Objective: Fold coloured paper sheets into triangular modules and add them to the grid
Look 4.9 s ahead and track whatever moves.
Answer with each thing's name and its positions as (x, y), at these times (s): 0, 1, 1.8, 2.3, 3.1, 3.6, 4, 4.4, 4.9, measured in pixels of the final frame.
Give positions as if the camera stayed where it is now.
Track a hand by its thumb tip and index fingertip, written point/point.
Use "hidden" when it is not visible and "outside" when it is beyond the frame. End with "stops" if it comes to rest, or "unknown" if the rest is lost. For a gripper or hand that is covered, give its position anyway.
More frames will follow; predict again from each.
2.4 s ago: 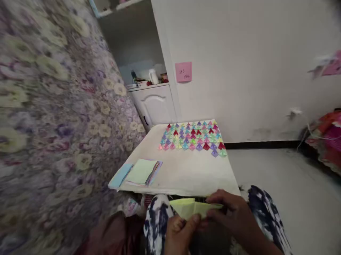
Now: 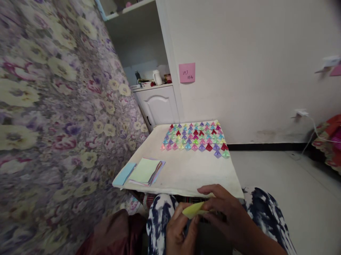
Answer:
yellow folded paper: (194, 210) (201, 239) (208, 232) (206, 229) (200, 212) (201, 210) (203, 211) (201, 207) (203, 209)
left hand: (197, 214)/(204, 210) (204, 237)/(201, 221) (202, 245)/(195, 239) (203, 238)/(208, 229) (200, 219)/(200, 210) (199, 215)/(196, 203) (192, 208)/(192, 208) (210, 219)/(210, 229) (211, 219)/(212, 220)
right hand: (210, 214)/(204, 215) (210, 238)/(208, 240) (215, 240)/(215, 234) (221, 231)/(213, 222) (208, 220)/(207, 210) (205, 215)/(201, 198) (204, 212)/(206, 208) (204, 208)/(205, 205) (205, 206)/(206, 202)

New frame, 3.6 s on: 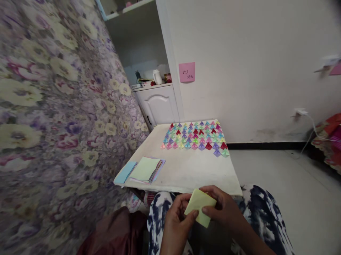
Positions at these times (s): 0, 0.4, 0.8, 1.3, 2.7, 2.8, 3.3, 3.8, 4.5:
left hand: (198, 210)/(195, 199) (191, 203)/(192, 204) (208, 214)/(209, 224) (209, 214)/(210, 215) (202, 210)/(201, 219) (203, 209)/(201, 220) (203, 211)/(203, 218) (204, 210)/(204, 222) (207, 212)/(207, 213)
right hand: (204, 210)/(200, 194) (203, 207)/(205, 204) (202, 204)/(204, 201) (204, 202)/(205, 198) (208, 205)/(205, 201) (209, 204)/(206, 200) (209, 206)/(206, 202) (211, 205)/(209, 198) (210, 206)/(206, 199)

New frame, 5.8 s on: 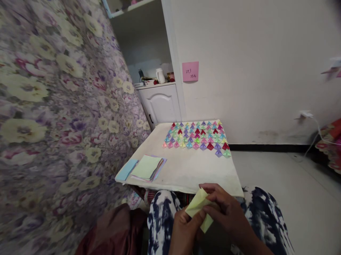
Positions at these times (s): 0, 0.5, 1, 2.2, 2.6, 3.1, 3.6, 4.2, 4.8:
yellow folded paper: (199, 206) (200, 206) (201, 209) (200, 206) (198, 202) (198, 202) (206, 210) (212, 221) (212, 227)
left hand: (206, 208)/(210, 211) (204, 208)/(210, 220) (195, 217)/(203, 218) (202, 207)/(201, 206) (199, 204)/(201, 195) (200, 204)/(202, 196) (211, 215)/(209, 207) (211, 220)/(199, 196) (209, 221)/(205, 223)
right hand: (206, 207)/(206, 210) (210, 213)/(205, 213) (216, 216)/(204, 215) (205, 206)/(204, 195) (204, 207)/(203, 196) (204, 208)/(203, 196) (207, 202)/(206, 190) (210, 212)/(203, 200) (205, 216)/(200, 203)

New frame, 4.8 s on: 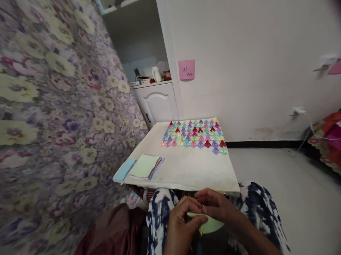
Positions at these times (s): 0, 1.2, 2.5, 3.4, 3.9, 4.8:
yellow folded paper: (208, 222) (197, 209) (198, 207) (196, 204) (193, 205) (192, 204)
left hand: (205, 216)/(201, 218) (199, 207)/(195, 212) (206, 212)/(206, 214) (198, 207)/(198, 204) (198, 208)/(199, 204) (195, 207)/(198, 198)
right hand: (201, 212)/(196, 200) (200, 211)/(200, 213) (202, 205)/(206, 209) (205, 205)/(202, 202) (205, 205)/(202, 209) (202, 208)/(193, 206)

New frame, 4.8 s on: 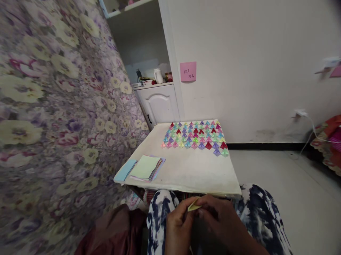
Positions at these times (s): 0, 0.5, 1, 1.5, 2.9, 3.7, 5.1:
yellow folded paper: (193, 206) (195, 207) (197, 206) (197, 202) (194, 202) (201, 204) (203, 205)
left hand: (196, 209)/(200, 200) (196, 210)/(201, 197) (195, 215)/(200, 198) (195, 211)/(198, 195) (194, 208)/(190, 208) (198, 213)/(200, 197) (199, 210)/(203, 198)
right hand: (203, 211)/(195, 208) (202, 211)/(193, 214) (201, 215)/(192, 216) (199, 213)/(195, 219) (200, 208)/(199, 192) (197, 213)/(191, 198) (199, 210)/(195, 195)

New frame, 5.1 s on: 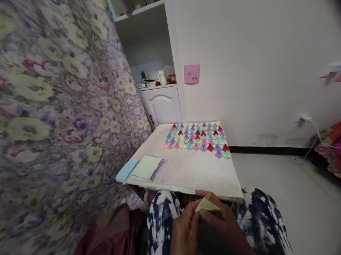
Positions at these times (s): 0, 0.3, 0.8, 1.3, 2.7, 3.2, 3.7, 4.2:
yellow folded paper: (206, 205) (207, 205) (205, 207) (207, 206) (201, 205) (196, 204) (196, 207) (197, 210)
left hand: (202, 211)/(206, 199) (203, 211)/(207, 201) (203, 209)/(207, 214) (201, 210)/(202, 226) (205, 208)/(206, 208) (200, 207)/(202, 213) (202, 209)/(205, 209) (200, 210)/(205, 211)
right hand: (202, 210)/(198, 195) (202, 209)/(198, 196) (205, 205)/(209, 192) (209, 199)/(210, 182) (205, 205)/(203, 188) (203, 206)/(201, 200) (203, 210)/(200, 212) (209, 218)/(199, 218)

